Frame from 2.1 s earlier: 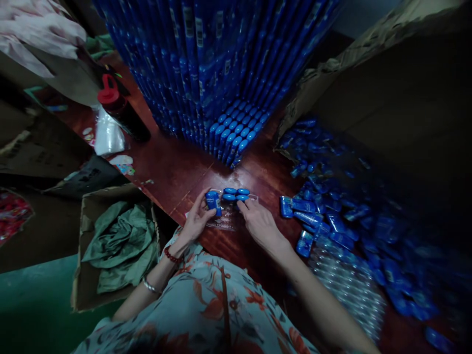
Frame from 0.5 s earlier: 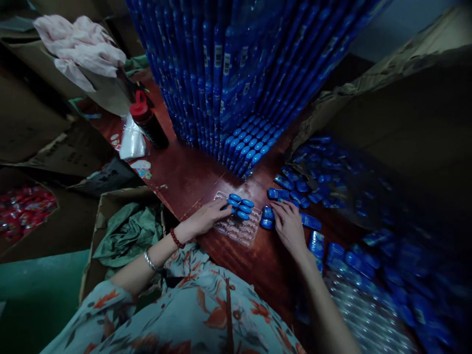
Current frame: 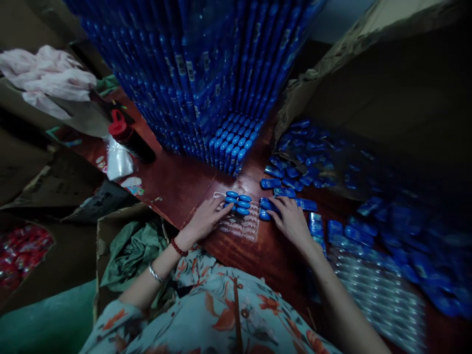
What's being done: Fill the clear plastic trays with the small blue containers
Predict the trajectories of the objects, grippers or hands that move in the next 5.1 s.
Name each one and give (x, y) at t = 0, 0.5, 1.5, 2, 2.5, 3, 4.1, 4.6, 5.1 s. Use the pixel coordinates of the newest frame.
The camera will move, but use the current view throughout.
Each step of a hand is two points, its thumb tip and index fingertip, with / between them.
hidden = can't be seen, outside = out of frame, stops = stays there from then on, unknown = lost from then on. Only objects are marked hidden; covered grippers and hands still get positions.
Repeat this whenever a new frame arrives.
small blue container: (268, 205) (267, 196) (256, 222) hidden hidden hidden (240, 213) stops
small blue container: hidden (269, 184) (233, 205) (211, 217) (217, 215) hidden (225, 214) stops
left hand: (223, 213)/(234, 205) (216, 226)/(226, 218) (267, 180)/(272, 177) (210, 219)/(209, 211) (209, 221)/(219, 213) (219, 221)/(230, 216) (213, 221)/(216, 222) (218, 221)/(217, 223) (217, 221)/(225, 213)
right hand: (269, 209)/(267, 199) (271, 198)/(268, 192) (261, 228)/(254, 220) (249, 222)/(239, 221) (246, 222)/(236, 220) (246, 223)/(237, 217) unknown

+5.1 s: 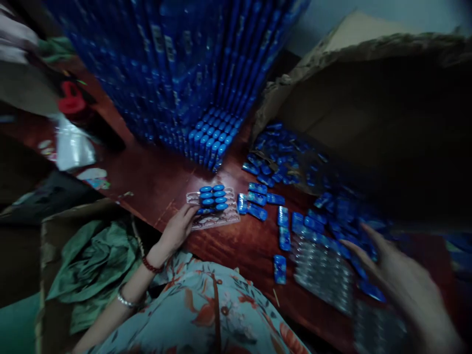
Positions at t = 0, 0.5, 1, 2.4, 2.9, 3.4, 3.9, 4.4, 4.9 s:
small blue container: hidden (243, 204) (243, 204) (237, 225) (193, 215) (198, 215) (203, 215) stops
small blue container: (257, 211) (257, 211) (257, 211) (266, 209) (214, 217) stops
small blue container: hidden hidden hidden hidden (250, 209) (250, 209) (251, 207) (245, 218) (241, 223)
small blue container: hidden hidden hidden hidden (259, 198) (259, 198) (260, 198) (266, 209) (269, 210)
left hand: (194, 216)/(203, 208) (190, 216)/(206, 206) (199, 215)/(207, 213) (228, 235)/(239, 216) (185, 218)/(190, 210) (199, 223)/(209, 219) (251, 227)/(259, 217) (248, 233)/(259, 225) (245, 238)/(255, 231)

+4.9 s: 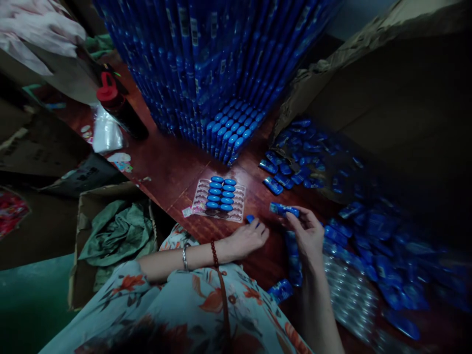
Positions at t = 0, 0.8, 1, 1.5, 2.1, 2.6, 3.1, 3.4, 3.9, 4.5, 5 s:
clear plastic tray: (219, 201) (219, 201) (219, 201) (219, 201) (219, 201) (219, 201) (227, 208) (233, 213) (223, 213) stops
small blue container: (251, 220) (196, 211) (202, 215) hidden hidden (213, 223) stops
small blue container: (284, 210) (223, 215) (223, 216) (223, 217) (228, 229) stops
small blue container: hidden hidden hidden hidden hidden hidden hidden hidden (272, 194) (272, 198) (258, 196)
left hand: (254, 236)/(266, 231) (197, 210)/(196, 205) (203, 219)/(208, 211) (207, 220)/(214, 218) (204, 217)/(217, 208) (207, 205)/(209, 191) (203, 211)/(214, 202) (231, 195)/(236, 191) (258, 197)/(266, 184) (248, 177)/(254, 173) (204, 174)/(208, 165)
right hand: (286, 212)/(290, 207) (230, 219)/(225, 220) (229, 219)/(223, 219) (229, 223)/(222, 213) (292, 166)/(296, 157) (292, 156)/(297, 152) (272, 174)/(273, 165) (267, 198)/(268, 190) (272, 199)/(274, 191) (277, 198)/(276, 191) (263, 197)/(261, 197)

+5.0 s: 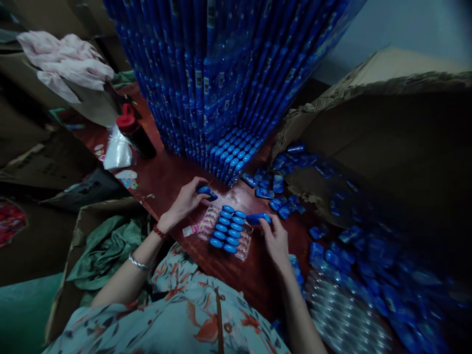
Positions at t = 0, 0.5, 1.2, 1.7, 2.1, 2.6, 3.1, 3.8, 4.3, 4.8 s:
small blue container: (206, 192) (209, 198) (213, 207) (212, 208) stops
small blue container: (258, 218) (251, 218) stops
small blue container: hidden hidden hidden hidden (261, 188) (200, 214) (204, 215) (210, 216) (219, 199) (219, 199)
small blue container: hidden hidden hidden hidden (255, 233) (243, 228) stops
small blue container: hidden hidden hidden hidden hidden (296, 221) (296, 221) (296, 221) (297, 222) (265, 239)
left hand: (208, 194)/(211, 185) (211, 207)/(220, 204) (215, 207)/(225, 198) (254, 184)/(257, 181) (254, 193)/(262, 190) (198, 215)/(201, 211) (200, 222)/(209, 217) (205, 224)/(217, 214) (283, 249)/(285, 239) unknown
right hand: (263, 219)/(261, 218) (255, 220)/(256, 223) (266, 200)/(262, 197) (271, 211)/(270, 204) (263, 239)/(262, 232) (255, 233)/(243, 231) (251, 232)/(242, 228) (303, 224)/(303, 223) (292, 222)/(298, 222) (268, 242)/(269, 235)

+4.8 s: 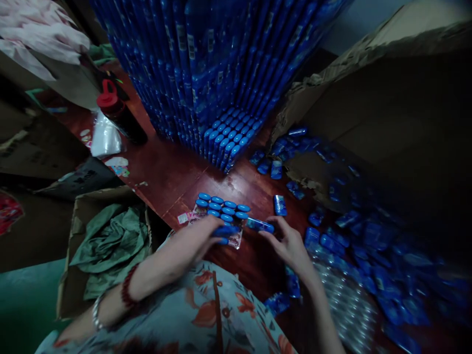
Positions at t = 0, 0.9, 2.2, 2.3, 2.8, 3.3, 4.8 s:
clear plastic tray: (219, 220) (219, 220) (231, 202) stops
small blue container: (260, 225) hidden (246, 203) stops
small blue container: hidden hidden (268, 192) (271, 198) (271, 195) (247, 256) hidden
small blue container: hidden hidden hidden hidden (295, 208) (279, 223) (243, 210)
right hand: (263, 228)/(265, 221) (247, 224)/(235, 223) (267, 195)/(265, 184) (275, 206)/(278, 190) (292, 209)/(293, 210) (283, 224)/(284, 218) (293, 191)/(294, 184)

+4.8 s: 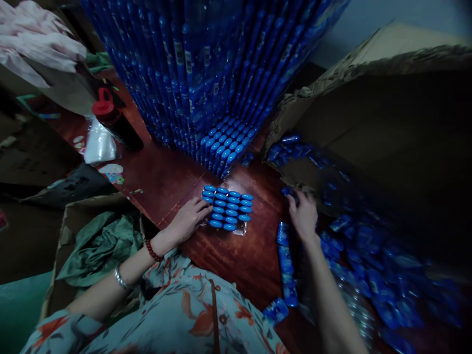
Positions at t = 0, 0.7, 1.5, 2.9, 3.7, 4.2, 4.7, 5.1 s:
small blue container: (282, 234) (269, 232) (198, 230) (200, 210) stops
small blue container: (290, 194) (281, 228) (249, 229) (239, 217) stops
small blue container: hidden hidden hidden hidden (298, 263) (238, 253) (188, 228) (195, 219)
small blue container: hidden hidden hidden hidden (312, 225) (305, 219) (254, 245) (246, 240)
left hand: (207, 214)/(215, 210) (258, 247)/(278, 239) (192, 237)/(200, 229) (194, 216)/(207, 206) (281, 269)/(287, 263) (237, 258)/(238, 252) (185, 225)/(183, 221) (188, 222)/(195, 216)
right hand: (288, 197)/(288, 190) (278, 226)/(278, 227) (253, 232)/(254, 226) (243, 223)/(237, 213) (308, 255)/(310, 261) (301, 221)/(307, 216) (256, 244)/(254, 241) (250, 239)/(256, 232)

